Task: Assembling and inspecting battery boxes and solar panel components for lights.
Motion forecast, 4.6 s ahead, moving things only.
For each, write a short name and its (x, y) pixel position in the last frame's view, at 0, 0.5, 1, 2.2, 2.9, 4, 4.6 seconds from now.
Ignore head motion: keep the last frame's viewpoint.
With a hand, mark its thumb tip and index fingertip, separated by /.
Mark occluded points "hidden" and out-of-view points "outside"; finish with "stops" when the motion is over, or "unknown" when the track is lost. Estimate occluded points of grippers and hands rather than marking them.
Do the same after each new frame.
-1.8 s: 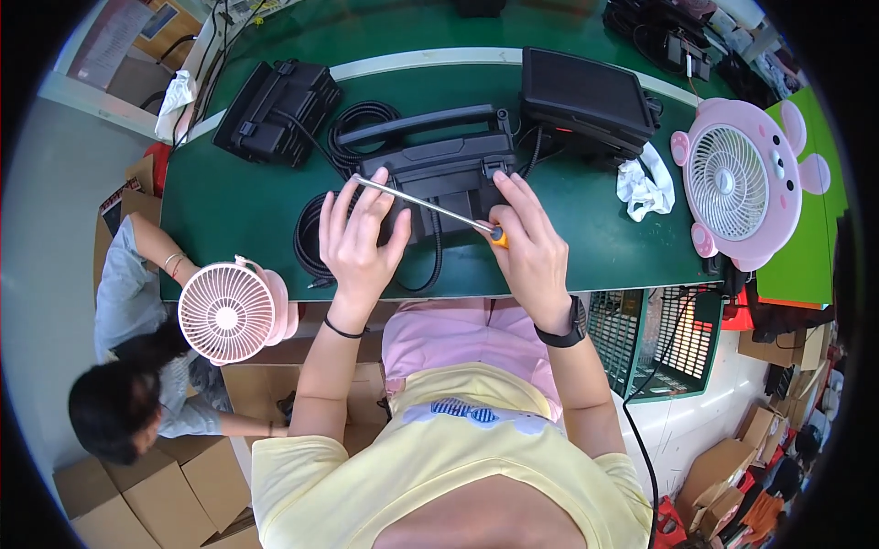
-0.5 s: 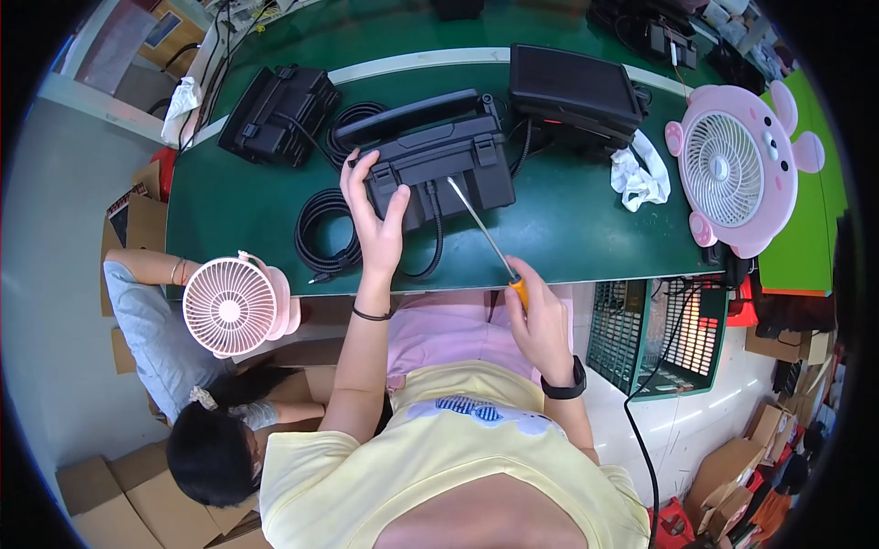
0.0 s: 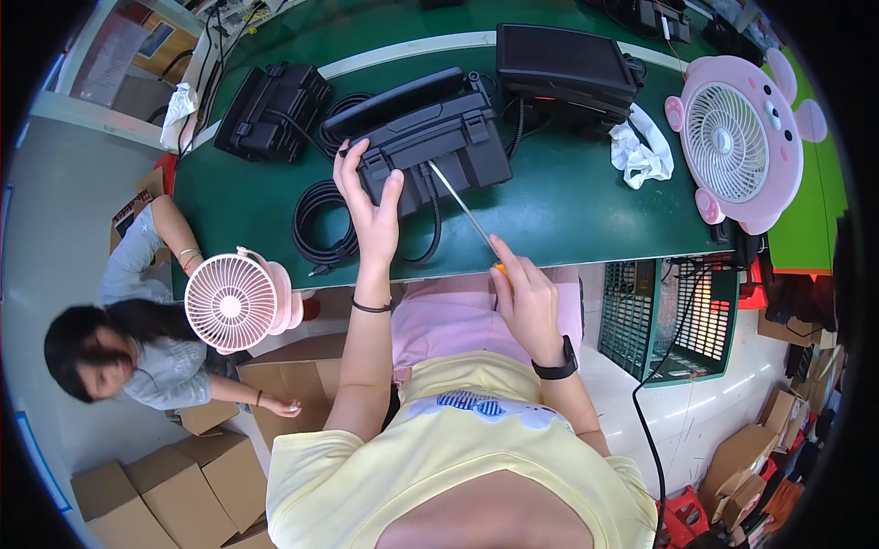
yellow-handled screwdriver: (486, 242) (485, 243) (490, 234) (479, 243) (449, 256) (544, 175) (540, 170)
black battery box with solar panel: (423, 143) (425, 142) (423, 141) (425, 140) (421, 142) (405, 216) (392, 175)
left hand: (400, 172)/(365, 143) (401, 173)/(365, 143) (400, 173)/(365, 145) (398, 175)/(364, 147) (398, 176)/(364, 149) (363, 255)/(338, 201) (364, 208)/(318, 183)
right hand: (498, 271)/(496, 237) (492, 273)/(493, 239) (504, 260)/(500, 232) (486, 274)/(487, 242) (454, 294)/(450, 262) (494, 195)/(517, 194) (504, 197)/(521, 195)

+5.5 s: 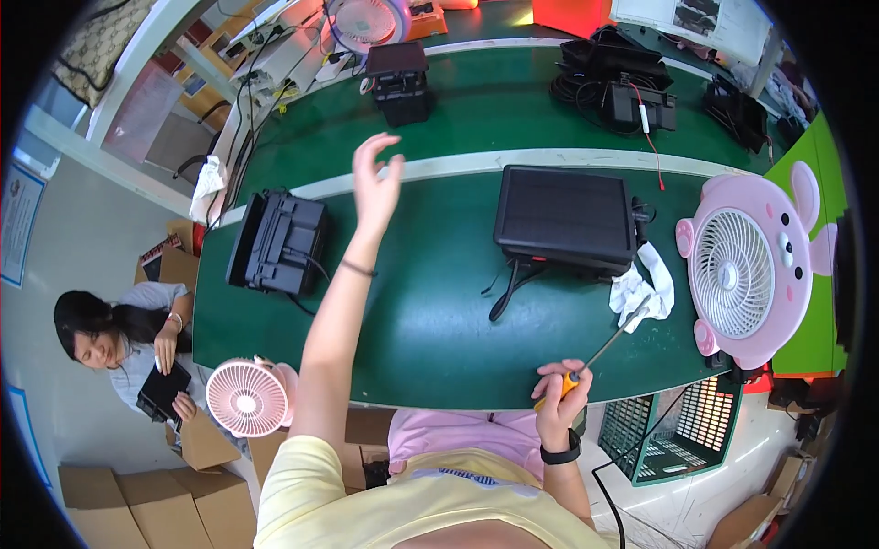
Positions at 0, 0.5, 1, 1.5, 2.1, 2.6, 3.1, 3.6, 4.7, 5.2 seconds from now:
yellow-handled screwdriver: (585, 365) (582, 353) (586, 345) (571, 362) (532, 352) (543, 331) (545, 340) (542, 344) (552, 313) (539, 262)
black battery box with solar panel: (398, 82) (383, 110) (411, 347) (423, 374) (416, 356) (409, 346) (440, 330) (433, 328) (422, 334) (422, 356)
coiled black cable: hidden hidden hidden hidden hidden (427, 335) (404, 335) (319, 354) stops
left hand: (400, 160)/(392, 140) (376, 125)/(375, 121) (397, 371)/(420, 351) (388, 349)/(367, 333) (374, 336)/(352, 344) (328, 278)/(311, 261) (388, 354)/(363, 338) (397, 403)/(421, 402) (467, 392)/(478, 359) (449, 405)/(481, 387)
right hand: (555, 373)/(564, 360) (558, 367)/(561, 352) (567, 353)/(568, 336) (541, 377)/(551, 359) (488, 374)/(514, 365) (498, 351)/(520, 344) (501, 356)/(522, 351) (500, 358)/(520, 353) (504, 331)/(528, 327) (493, 294)/(517, 284)

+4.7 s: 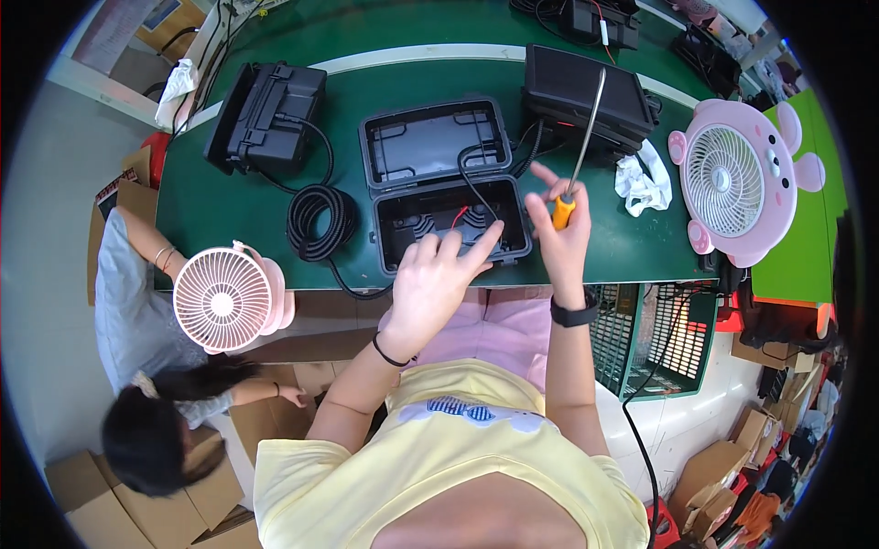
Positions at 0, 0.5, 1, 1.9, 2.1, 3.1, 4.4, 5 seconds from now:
yellow-handled screwdriver: (574, 178) (569, 120) (556, 170) (520, 150) (522, 156) (524, 166) (453, 183) (448, 185)
black battery box with solar panel: (442, 192) (447, 210) (418, 176) (417, 162) (416, 163) (417, 170) (421, 144) (416, 144)
left hand: (483, 268)/(500, 223) (464, 281)/(505, 254) (463, 239)/(461, 191) (392, 204)/(355, 184) (394, 208)/(366, 182) (396, 210)/(364, 186) (386, 163)/(378, 129) (389, 167)/(380, 144)
right hand: (526, 195)/(548, 194) (520, 150)/(547, 140) (516, 192)/(537, 199) (489, 171)/(512, 170) (489, 177)/(512, 180) (473, 193)/(503, 188) (448, 198)/(482, 171) (453, 192)/(480, 165)

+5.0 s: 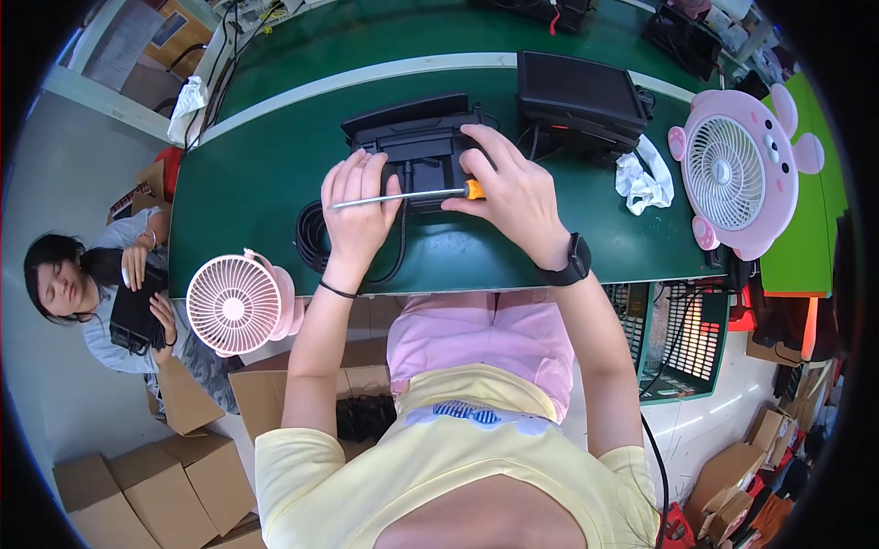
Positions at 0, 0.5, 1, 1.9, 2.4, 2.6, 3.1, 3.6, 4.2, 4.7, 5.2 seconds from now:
yellow-handled screwdriver: (448, 192) (430, 200) (435, 189) (486, 223) (471, 215) (474, 219) (465, 220) (471, 224) (453, 236) (440, 238) (485, 254)
black battery box with solar panel: (416, 154) (416, 149) (418, 147) (431, 132) (422, 127) (423, 127) (419, 126) (419, 125) (417, 125) (419, 123) (406, 146)
left hand: (391, 177)/(381, 155) (388, 181)/(384, 161) (394, 170)/(385, 148) (411, 113)/(406, 89) (379, 128)/(385, 102) (377, 130)/(389, 107) (381, 130)/(392, 123) (382, 133)/(391, 127) (380, 135)/(389, 124) (378, 136)/(388, 128) (356, 172)/(356, 169)
right hand: (453, 199)/(478, 172) (472, 182)/(466, 168) (467, 185)/(469, 173) (504, 267)/(502, 230) (488, 256)/(477, 222) (490, 258)/(474, 223) (476, 258)/(466, 222) (486, 260)/(472, 227) (468, 275)/(455, 247) (446, 279)/(436, 252) (477, 294)/(494, 244)

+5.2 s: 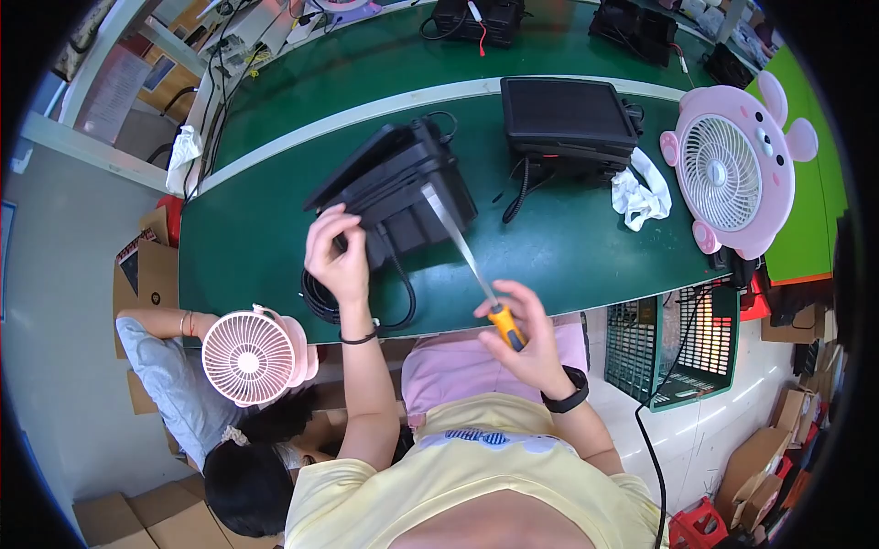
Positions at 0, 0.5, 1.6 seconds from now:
yellow-handled screwdriver: (486, 291) (542, 197) (567, 212)
black battery box with solar panel: (398, 189) (418, 234) (329, 188)
left hand: (353, 220)/(353, 218) (386, 263)/(385, 268) (295, 224)/(303, 219)
right hand: (482, 331)/(494, 280) (505, 219)/(527, 200) (542, 232)/(552, 218)

